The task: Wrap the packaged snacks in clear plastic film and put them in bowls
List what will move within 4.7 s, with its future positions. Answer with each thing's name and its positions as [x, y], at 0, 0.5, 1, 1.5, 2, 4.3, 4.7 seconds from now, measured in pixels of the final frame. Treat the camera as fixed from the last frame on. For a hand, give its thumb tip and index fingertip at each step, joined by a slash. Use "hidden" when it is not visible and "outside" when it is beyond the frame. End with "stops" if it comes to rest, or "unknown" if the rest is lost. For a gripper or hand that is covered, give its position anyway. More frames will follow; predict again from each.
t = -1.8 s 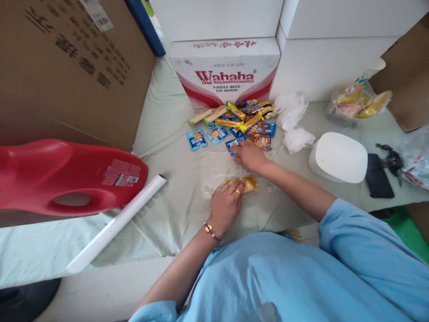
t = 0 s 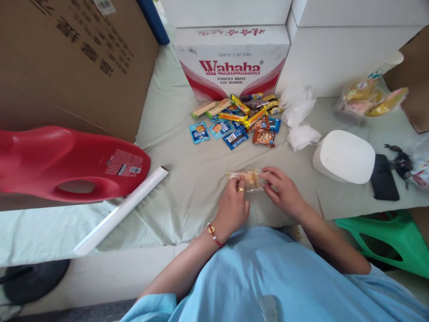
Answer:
yellow snack packet in clear film: [249, 181] [241, 181] [237, 176] [248, 176] hidden hidden hidden
left hand: [243, 200]/[247, 179] [243, 194]/[248, 177] [208, 193]/[209, 185] [249, 173]/[244, 171] [226, 187]/[222, 186] unknown
right hand: [262, 185]/[253, 177] [249, 172]/[249, 173] [241, 190]/[229, 179] [251, 172]/[243, 167] unknown

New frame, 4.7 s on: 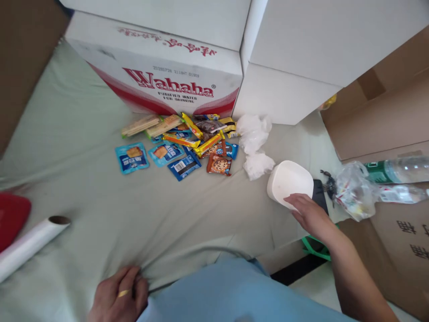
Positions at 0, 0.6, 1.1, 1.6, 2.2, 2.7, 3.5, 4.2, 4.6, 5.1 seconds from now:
white plastic bowl: [291, 184] [284, 143] [287, 146] stops
piece of clear plastic film: hidden hidden [249, 132] [276, 133] [232, 200] [204, 210] [210, 209] [200, 207] [190, 208] [198, 197]
piece of clear plastic film: hidden hidden hidden hidden hidden [254, 168] [225, 135] stops
left hand: [139, 275]/[141, 269] [138, 274]/[141, 267] [138, 274]/[141, 269] [139, 274]/[142, 268] [217, 228]/[209, 207] [183, 205]/[181, 204] [193, 210]/[194, 213] [186, 215]/[183, 214] [170, 212]/[167, 211] [161, 199]/[159, 206]
right hand: [293, 210]/[281, 200] [285, 140]/[276, 133] [252, 128]/[249, 130] [286, 132]/[289, 133] [240, 197]/[241, 194] [265, 181]/[266, 177] [216, 202]/[220, 204] [217, 205]/[221, 192] [226, 198]/[223, 194] [231, 202]/[233, 201]

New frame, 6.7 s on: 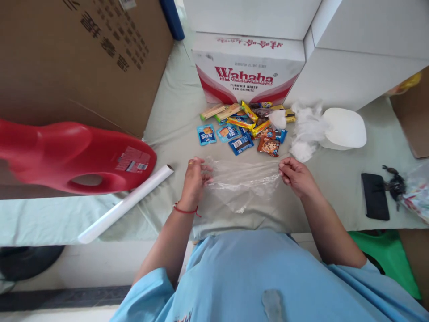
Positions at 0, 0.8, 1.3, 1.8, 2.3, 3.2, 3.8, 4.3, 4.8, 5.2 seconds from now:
piece of clear plastic film: [241, 182] [237, 182] [251, 188] [246, 187] [254, 190] stops
beige wafer packet with green ends: [229, 112] [229, 112] [229, 112] [229, 112] [229, 112] [229, 112] [229, 112] [222, 112] [208, 101] [207, 110]
long yellow snack bar: [261, 127] [261, 127] [261, 127] [261, 127] [261, 127] [261, 127] [242, 120] [244, 138] [235, 163] [235, 163]
left hand: [198, 155]/[203, 162] [212, 187]/[215, 201] [231, 191]/[224, 192] [218, 185]/[214, 178] [237, 192]/[237, 174] [232, 196]/[231, 177] stops
right hand: [277, 165]/[281, 168] [262, 176]/[264, 178] [276, 176]/[278, 176] [276, 181]/[275, 182] [290, 185]/[286, 182] [268, 133]/[260, 125] [245, 123]/[249, 118] [228, 110]/[223, 108] [212, 98]/[210, 98] [213, 121]/[209, 110]

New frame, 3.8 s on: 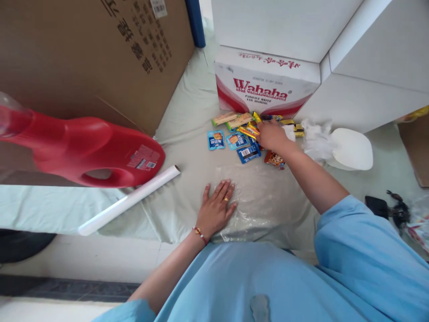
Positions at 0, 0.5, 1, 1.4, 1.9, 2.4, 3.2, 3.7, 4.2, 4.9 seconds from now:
piece of clear plastic film: [258, 204] [258, 204] [258, 204] [258, 204] [258, 204] [258, 204] [258, 204] [258, 204] [258, 204] [248, 214]
beige wafer packet with green ends: [240, 121] [235, 120] [223, 108] [219, 116] [230, 115] [249, 205] [253, 205] [248, 203] [256, 197] [251, 196]
beige wafer packet with green ends: [225, 119] [225, 119] [225, 119] [221, 122] [223, 116] [247, 199] [249, 197] [245, 197] [253, 191] [249, 190]
long yellow snack bar: [253, 130] [253, 147] [265, 136] stops
left hand: [235, 203]/[236, 185] [235, 203]/[236, 185] [234, 203]/[235, 186] [234, 203]/[235, 186] [234, 202]/[235, 186] [231, 201]/[234, 183] [226, 200]/[226, 182] [227, 201]/[226, 183] [227, 200]/[227, 182] [216, 224]/[224, 210]
right hand: [256, 133]/[260, 128] [240, 118]/[236, 116] [227, 106]/[225, 105] [225, 127]/[222, 116] [235, 116]/[228, 111] [252, 198]/[247, 197] [259, 169]/[256, 160] [253, 210]/[242, 196] [258, 204]/[250, 188] [273, 229]/[268, 219]

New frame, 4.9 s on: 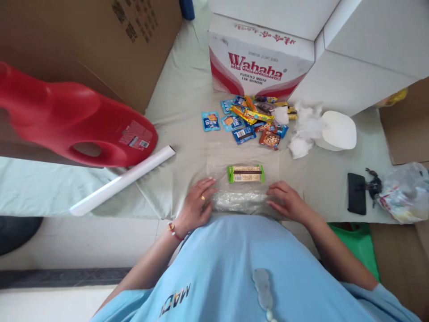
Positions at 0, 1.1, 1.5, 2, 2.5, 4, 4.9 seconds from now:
piece of clear plastic film: [244, 191] [241, 167] [243, 168] [240, 167] [244, 170] [251, 169] [241, 166]
left hand: [213, 201]/[221, 188] [193, 162]/[194, 158] [243, 178]/[251, 171] [243, 178]/[250, 171] [213, 169]/[220, 168] [247, 190]/[254, 174] [230, 173]/[232, 170]
right hand: [267, 202]/[263, 194] [259, 171]/[252, 167] [253, 155]/[248, 150] [248, 151]/[247, 152] [245, 181]/[237, 179] [268, 169]/[269, 172] [240, 181]/[242, 166]

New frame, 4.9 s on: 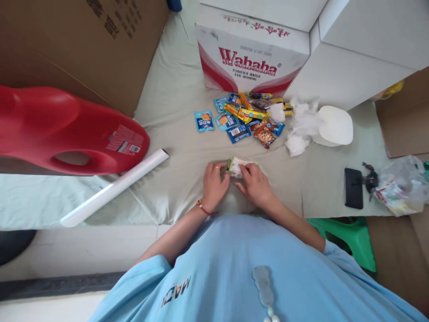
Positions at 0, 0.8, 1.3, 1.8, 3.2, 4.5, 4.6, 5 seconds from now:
piece of clear plastic film: [238, 167] [253, 159] [321, 131] [322, 123] stops
piece of clear plastic film: [277, 113] [277, 113] [277, 113] [277, 113] [256, 177] [244, 164] [243, 166] [244, 174]
beige wafer packet with green ends: [238, 168] [254, 159] [323, 132] [323, 124] stops
beige wafer packet with green ends: [237, 165] [250, 158] [318, 129] [321, 121] stops
left hand: [226, 174]/[229, 171] [238, 165]/[233, 156] [251, 175]/[247, 169] [232, 185]/[229, 182] [256, 174]/[249, 163] [234, 175]/[227, 173] [227, 169]/[220, 165] [249, 154]/[245, 152]
right hand: [238, 181]/[238, 166] [254, 159]/[251, 157] [322, 134]/[323, 131] [329, 109]/[327, 112] [265, 175]/[265, 178] [258, 153]/[256, 152] [257, 153]/[254, 154] [260, 162]/[254, 164]

